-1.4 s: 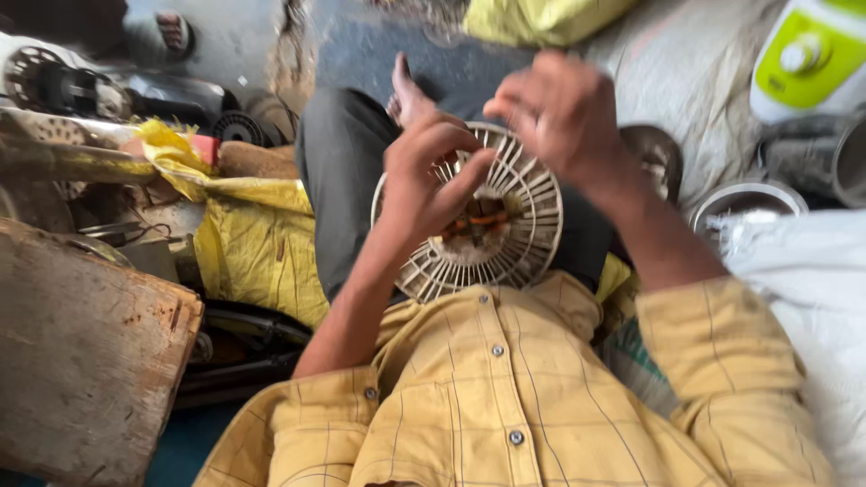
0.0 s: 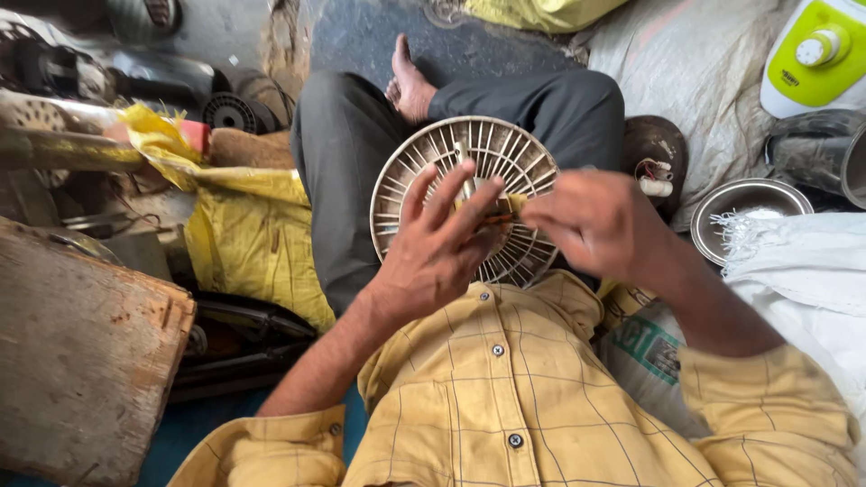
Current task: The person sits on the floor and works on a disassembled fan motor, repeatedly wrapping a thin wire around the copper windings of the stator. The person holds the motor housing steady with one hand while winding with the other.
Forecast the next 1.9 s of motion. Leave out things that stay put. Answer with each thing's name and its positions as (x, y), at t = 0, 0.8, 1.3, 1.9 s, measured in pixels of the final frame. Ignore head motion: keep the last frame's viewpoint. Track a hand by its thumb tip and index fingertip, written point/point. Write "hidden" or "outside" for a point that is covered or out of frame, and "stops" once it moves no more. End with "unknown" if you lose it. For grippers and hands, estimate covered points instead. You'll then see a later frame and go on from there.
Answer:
thin winding wire: (521, 216) (558, 204) (466, 221) (479, 227)
left hand: (482, 242)/(498, 228) (490, 231)/(496, 218) (495, 183)/(493, 167) (476, 189)/(483, 177)
right hand: (535, 231)/(532, 220) (528, 232)/(521, 224) (479, 203)/(479, 195) (484, 234)/(488, 223)

